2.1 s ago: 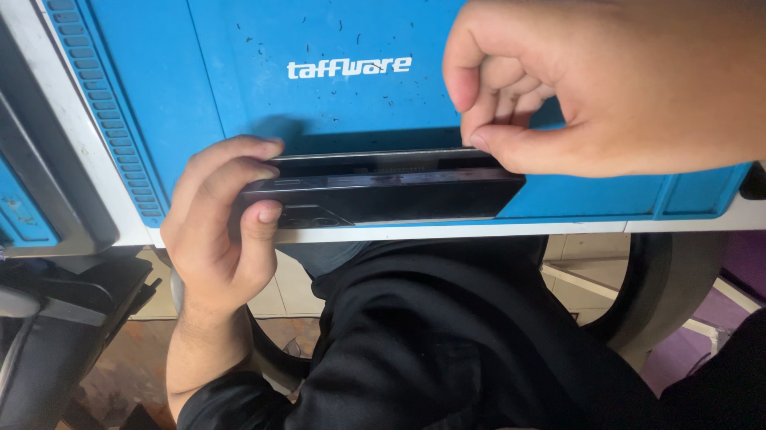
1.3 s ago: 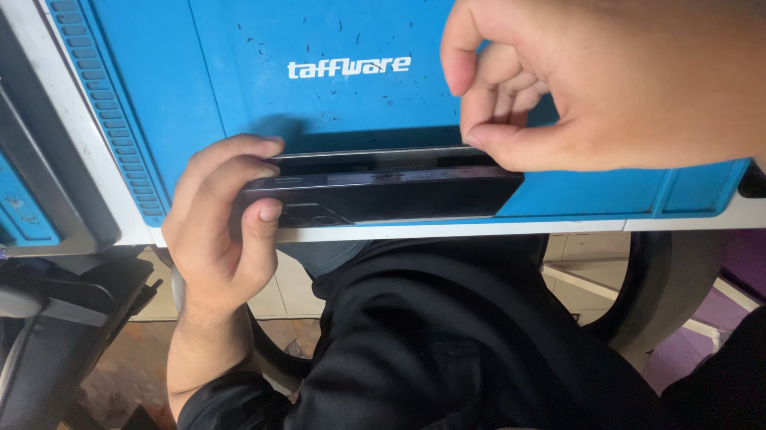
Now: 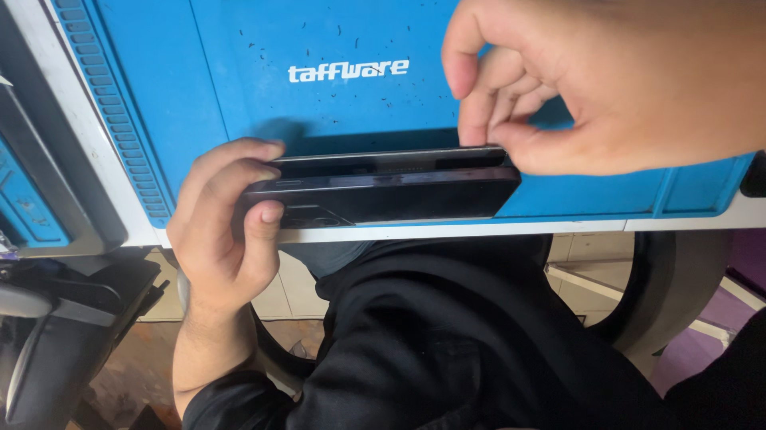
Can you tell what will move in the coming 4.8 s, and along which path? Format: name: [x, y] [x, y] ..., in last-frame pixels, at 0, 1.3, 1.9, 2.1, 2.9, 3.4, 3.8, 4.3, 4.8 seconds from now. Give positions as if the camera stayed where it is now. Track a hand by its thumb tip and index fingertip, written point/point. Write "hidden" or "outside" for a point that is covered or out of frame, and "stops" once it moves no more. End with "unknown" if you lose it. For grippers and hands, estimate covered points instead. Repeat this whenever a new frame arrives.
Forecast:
right hand: [499, 135]/[474, 89] [504, 129]/[480, 94] [490, 136]/[477, 92] [492, 138]/[477, 95] [486, 138]/[475, 102] [507, 103]/[490, 86] [498, 172]/[481, 144] [494, 127]/[518, 119] [489, 149]/[479, 142]

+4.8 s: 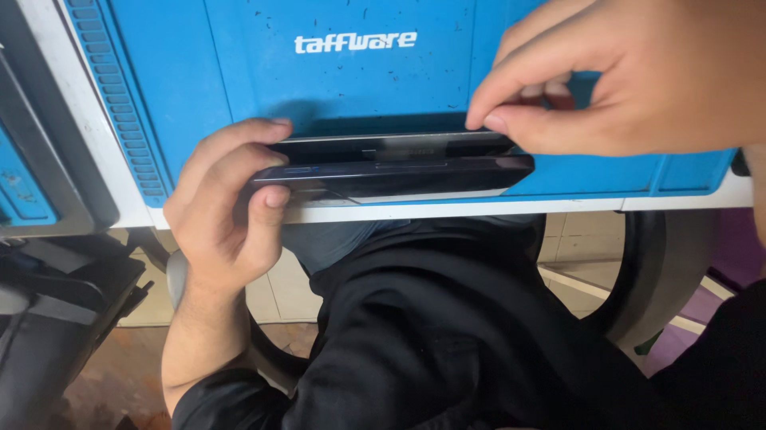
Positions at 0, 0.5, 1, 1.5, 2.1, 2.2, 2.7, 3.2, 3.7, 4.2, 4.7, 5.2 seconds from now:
right hand: [492, 127]/[482, 121] [499, 125]/[483, 120] [498, 120]/[480, 118] [493, 127]/[482, 121] [493, 128]/[478, 123] [497, 127]/[477, 123] [494, 127]/[478, 121] [499, 129]/[476, 124] [497, 126]/[477, 121] [527, 99]/[486, 108] [497, 145]/[496, 127] [523, 86]/[547, 83]

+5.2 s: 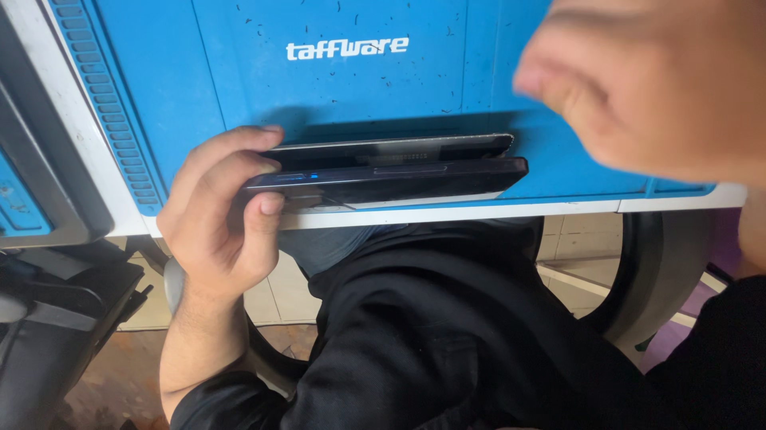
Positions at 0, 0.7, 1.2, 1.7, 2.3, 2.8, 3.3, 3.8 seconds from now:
right hand: [515, 88]/[539, 85] [496, 129]/[483, 124] [495, 128]/[479, 127] [503, 127]/[477, 75] [509, 123]/[482, 69] [505, 124]/[495, 86] [502, 128]/[503, 93] [503, 124]/[501, 92]

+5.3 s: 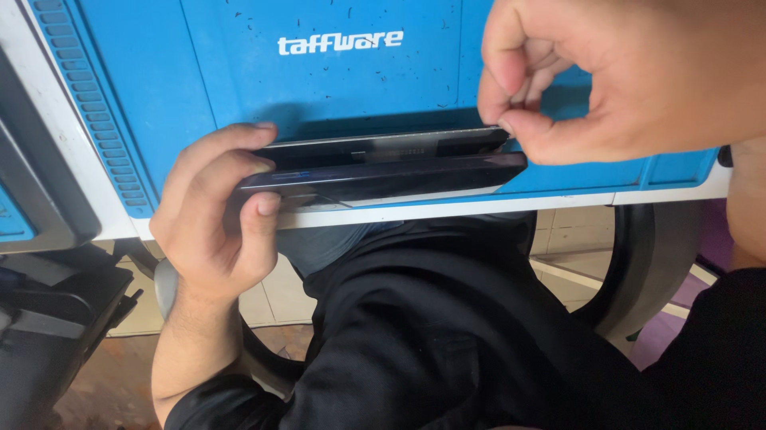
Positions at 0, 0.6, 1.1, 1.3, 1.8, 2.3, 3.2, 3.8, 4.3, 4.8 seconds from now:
dark smartphone with loose screen panel: [382, 168] [380, 168] [379, 169] [382, 169] [378, 168] [382, 169] [381, 174] [388, 207] [382, 172] [385, 174]
left hand: [277, 179]/[259, 157] [275, 179]/[257, 157] [276, 178]/[257, 156] [277, 178]/[259, 156] [275, 179]/[257, 157] [277, 178]/[261, 156] [273, 185]/[261, 163] [302, 203]/[296, 186] [278, 176]/[266, 157] [281, 183]/[265, 159]
right hand: [507, 123]/[511, 86] [507, 120]/[508, 85] [507, 121]/[509, 86] [519, 110]/[511, 80] [498, 106]/[473, 107] unknown

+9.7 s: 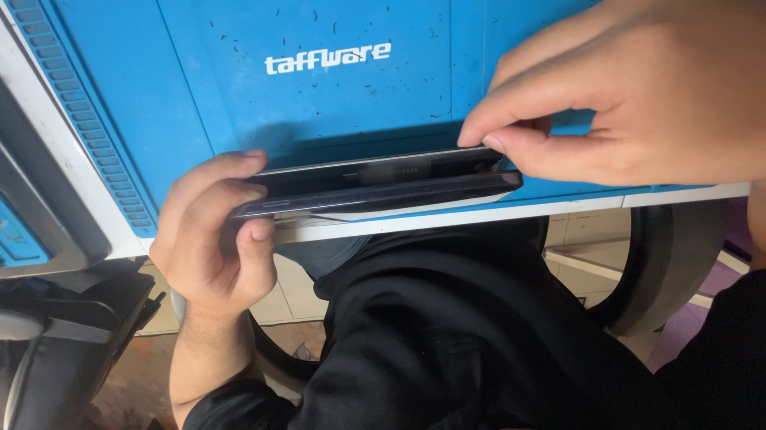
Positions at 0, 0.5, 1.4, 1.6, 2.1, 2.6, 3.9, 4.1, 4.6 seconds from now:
right hand: [492, 139]/[474, 136] [502, 141]/[479, 140] [502, 143]/[481, 138] [510, 138]/[483, 133] [492, 142]/[499, 137] [521, 133]/[537, 134] [521, 154]/[543, 145] [525, 139]/[548, 134] [462, 154]/[445, 126]

